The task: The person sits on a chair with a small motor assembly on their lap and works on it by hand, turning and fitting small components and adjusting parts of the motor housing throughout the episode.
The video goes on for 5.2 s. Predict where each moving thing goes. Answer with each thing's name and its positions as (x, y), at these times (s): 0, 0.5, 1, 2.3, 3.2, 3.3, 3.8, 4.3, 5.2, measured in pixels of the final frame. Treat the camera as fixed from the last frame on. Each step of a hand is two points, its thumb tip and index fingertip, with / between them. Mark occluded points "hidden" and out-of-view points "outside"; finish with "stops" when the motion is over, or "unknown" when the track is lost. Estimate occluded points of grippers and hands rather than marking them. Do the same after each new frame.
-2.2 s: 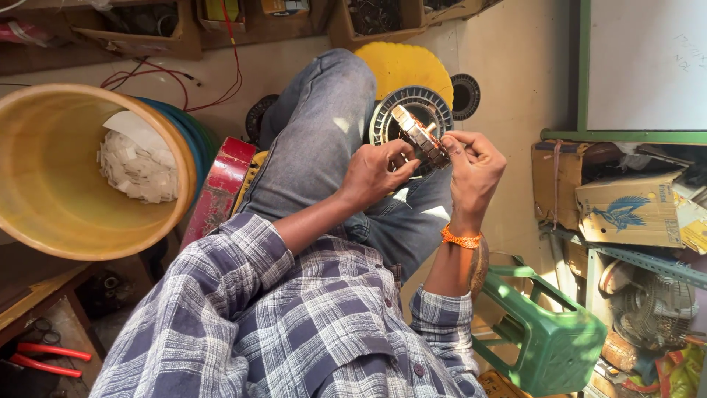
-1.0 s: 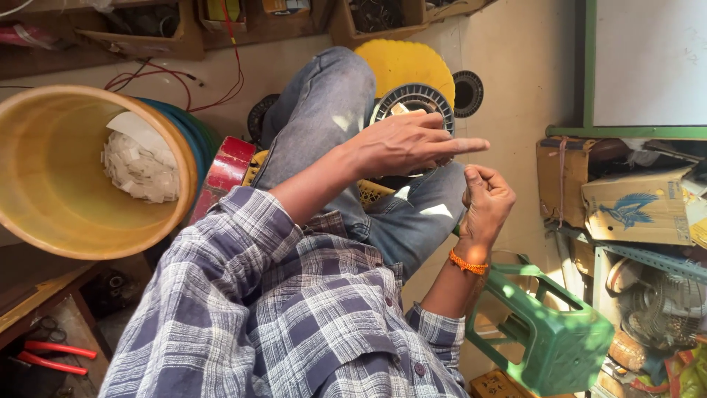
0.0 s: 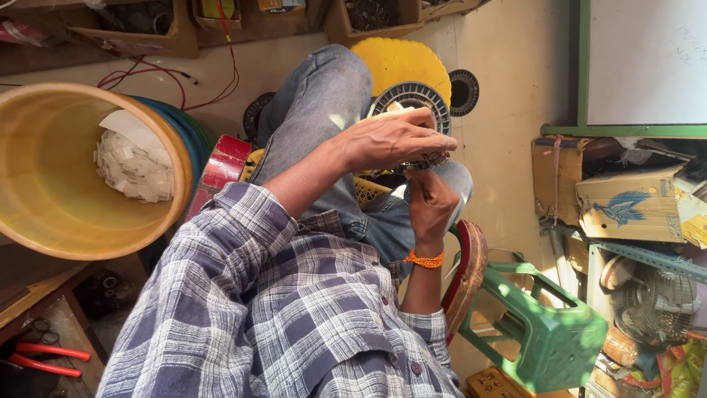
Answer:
left hand: (427, 157)/(455, 143) (399, 170)/(417, 171) (416, 162)/(408, 161) (426, 161)/(465, 125) (408, 149)/(448, 138) (407, 147)/(448, 135) (415, 148)/(455, 135) (399, 163)/(418, 165) (413, 156)/(406, 152)
right hand: (410, 174)/(411, 171) (403, 182)/(407, 181) (445, 140)/(450, 139) (450, 177)/(451, 176) (403, 160)/(406, 160) (402, 159)/(405, 158) (399, 167)/(401, 161) (404, 179)/(404, 173) (444, 138)/(448, 139)

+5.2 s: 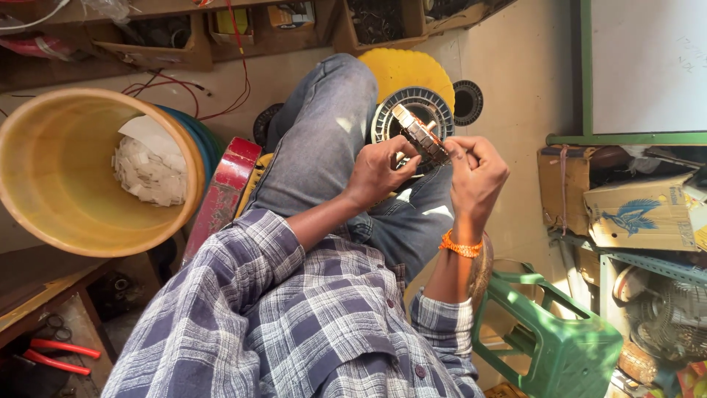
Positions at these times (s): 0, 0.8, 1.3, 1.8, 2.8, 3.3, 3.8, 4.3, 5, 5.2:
left hand: (418, 160)/(410, 157) (436, 167)/(475, 141) (431, 164)/(461, 137) (415, 169)/(446, 166) (419, 164)/(409, 162) (427, 154)/(419, 153) (435, 176)/(480, 134) (434, 174)/(470, 141) (425, 159)/(461, 153) (414, 175)/(427, 176)
right hand: (448, 143)/(452, 144) (461, 158)/(463, 157) (440, 183)/(444, 180) (409, 176)/(413, 171) (446, 147)/(451, 143) (456, 133)/(457, 132) (477, 179)/(480, 177) (438, 202)/(435, 195) (419, 191)/(414, 184) (413, 191)/(413, 187)

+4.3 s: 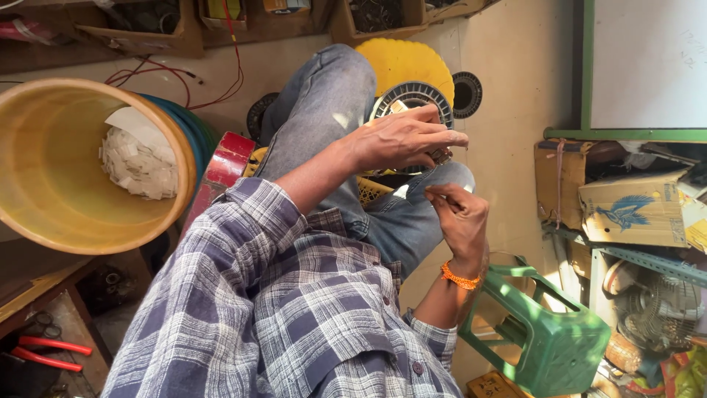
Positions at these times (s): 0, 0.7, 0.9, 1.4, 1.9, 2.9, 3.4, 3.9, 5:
left hand: (431, 170)/(469, 138) (423, 155)/(459, 149) (412, 171)/(424, 173) (418, 162)/(408, 159) (425, 153)/(414, 149) (403, 180)/(422, 174) (419, 163)/(410, 164) (429, 154)/(424, 156) (422, 176)/(418, 171)
right hand: (435, 198)/(432, 191) (416, 187)/(411, 180) (409, 187)/(410, 183) (456, 149)/(460, 151) (454, 132)/(458, 128) (420, 185)/(424, 184) (455, 143)/(459, 144) (462, 142)/(465, 139) (440, 181)/(445, 182)

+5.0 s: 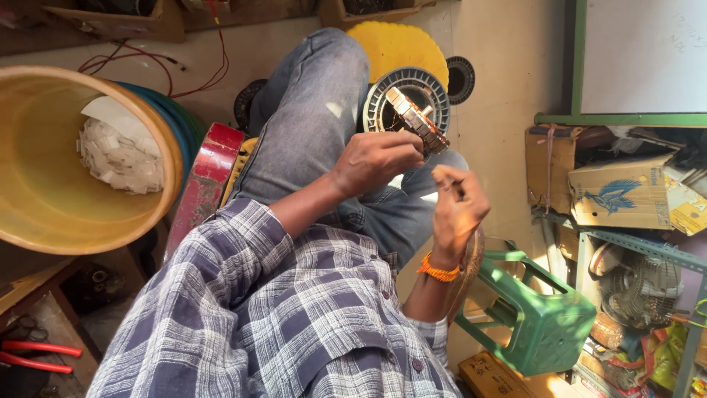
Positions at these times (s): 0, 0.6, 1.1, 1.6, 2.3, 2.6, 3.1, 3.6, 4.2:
left hand: (417, 166)/(414, 161) (419, 144)/(413, 141) (421, 144)/(414, 141) (402, 168)/(406, 164) (420, 143)/(413, 142) (419, 143)/(413, 142) (406, 166)/(422, 158) (414, 151)/(405, 149) (421, 143)/(412, 142)
right hand: (435, 170)/(440, 171) (453, 121)/(457, 120) (439, 162)/(444, 161) (425, 185)/(429, 183) (453, 118)/(457, 118) (452, 155)/(459, 155) (416, 168)/(421, 174) (454, 139)/(458, 140) (454, 152)/(459, 153)

